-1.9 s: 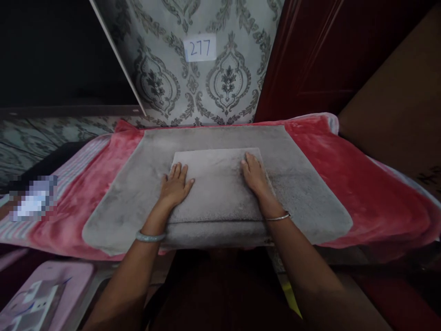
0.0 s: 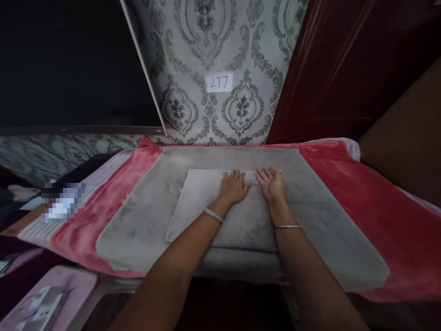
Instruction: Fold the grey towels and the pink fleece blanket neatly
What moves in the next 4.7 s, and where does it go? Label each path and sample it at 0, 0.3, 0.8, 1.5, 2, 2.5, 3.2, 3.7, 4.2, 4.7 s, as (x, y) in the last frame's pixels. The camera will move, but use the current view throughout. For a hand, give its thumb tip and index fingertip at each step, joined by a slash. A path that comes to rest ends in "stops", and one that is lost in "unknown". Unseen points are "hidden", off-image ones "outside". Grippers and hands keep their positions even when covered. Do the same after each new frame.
left hand: (249, 185)/(244, 175) (233, 181)/(227, 173) (210, 181)/(201, 172) (252, 240)/(244, 211) (184, 225)/(190, 205) (248, 198)/(248, 183) (194, 179)/(192, 172) (235, 180)/(234, 171) (230, 180)/(225, 172) (200, 181)/(198, 173)
right hand: (280, 172)/(269, 167) (280, 172)/(268, 168) (286, 168)/(274, 164) (306, 198)/(290, 193) (304, 197)/(288, 193) (273, 170)/(266, 168) (276, 173)/(266, 172) (248, 174)/(251, 167) (249, 180)/(253, 172) (249, 181)/(253, 173)

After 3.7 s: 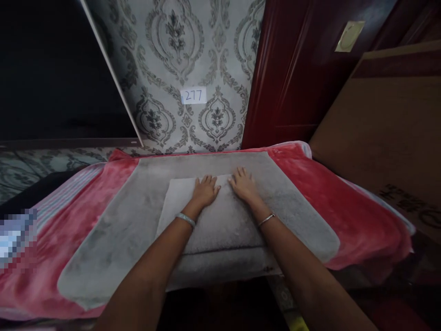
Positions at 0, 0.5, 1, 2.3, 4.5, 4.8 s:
left hand: (218, 185)/(216, 177) (213, 185)/(208, 178) (184, 190)/(181, 182) (158, 228)/(162, 211) (174, 189)/(175, 193) (177, 199)/(173, 188)
right hand: (229, 178)/(231, 171) (230, 184)/(233, 176) (231, 184)/(233, 177) (271, 210)/(265, 198) (252, 186)/(247, 190) (253, 195)/(248, 187)

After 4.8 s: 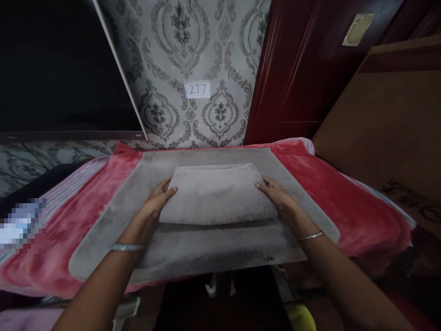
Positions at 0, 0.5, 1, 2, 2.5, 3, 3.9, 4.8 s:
small folded grey towel: (217, 194) (220, 207) (216, 205) stops
left hand: (180, 189)/(176, 180) (212, 188)/(213, 176) (219, 192)/(214, 180) (187, 181)/(184, 174) (183, 181)/(183, 174) (227, 179)/(226, 172) (190, 176)/(181, 168) (184, 214)/(181, 201)
right hand: (255, 187)/(250, 180) (241, 177)/(238, 167) (231, 183)/(230, 175) (233, 172)/(233, 171) (234, 173)/(233, 171) (238, 172)/(235, 171) stops

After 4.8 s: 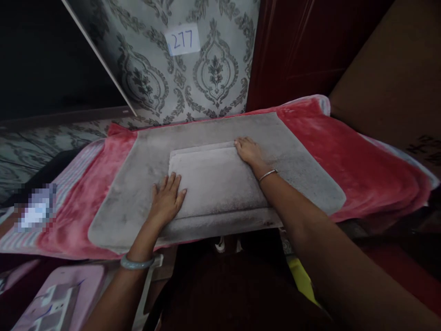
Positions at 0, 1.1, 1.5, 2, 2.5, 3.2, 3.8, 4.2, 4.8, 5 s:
small folded grey towel: (211, 178) (211, 178) (211, 178) (211, 178) (212, 180) (211, 183) (208, 178) (196, 101) (205, 171) (205, 173)
left hand: (182, 190)/(179, 177) (190, 212)/(186, 192) (189, 211)/(186, 193) (218, 171)/(217, 157) (179, 164)/(170, 157) (176, 161)/(172, 163) (173, 150)/(172, 149) (150, 123)/(141, 118) (164, 185)/(169, 178) (166, 186)/(171, 179)
right hand: (237, 142)/(234, 142) (245, 178)/(240, 167) (241, 182)/(236, 171) (231, 157)/(230, 147) (251, 153)/(258, 142) (248, 151)/(250, 149) (248, 137)/(249, 139) (268, 106)/(271, 98) (265, 175)/(261, 167) (275, 172)/(262, 170)

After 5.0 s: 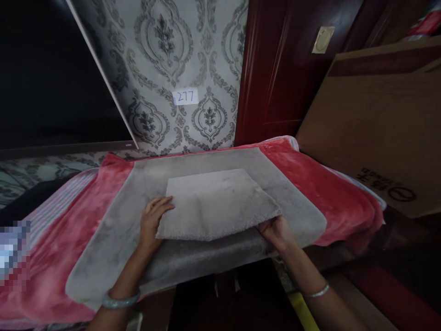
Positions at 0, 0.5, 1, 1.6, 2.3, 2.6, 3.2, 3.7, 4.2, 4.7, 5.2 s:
small folded grey towel: (212, 202) (235, 228) (234, 223) (251, 202) (264, 196) (302, 204) hidden hidden hidden hidden hidden
left hand: (169, 216)/(173, 209) (231, 270)/(235, 273) (213, 186)/(211, 186) (229, 174)/(227, 172) unknown
right hand: (268, 200)/(257, 198) (285, 221)/(264, 225) (270, 223)/(261, 226) (289, 205)/(280, 205) (290, 210)/(277, 201) (340, 220)/(324, 206) unknown

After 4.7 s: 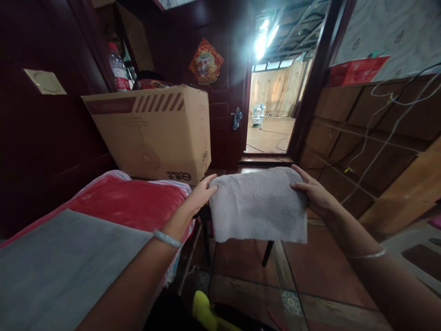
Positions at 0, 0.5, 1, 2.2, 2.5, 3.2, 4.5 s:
small folded grey towel: (258, 204) (259, 201) (261, 198) (255, 193) (250, 192) (245, 201) (245, 201)
left hand: (218, 185)/(218, 171) (217, 185)/(218, 173) (235, 191)/(234, 171) (238, 198)/(233, 176) (236, 198)/(234, 176) (234, 201)/(231, 173) outside
right hand: (288, 182)/(286, 164) (290, 181)/(291, 165) (283, 189)/(287, 167) (264, 194)/(262, 172) (263, 194)/(264, 172) (246, 192)/(246, 165) unknown

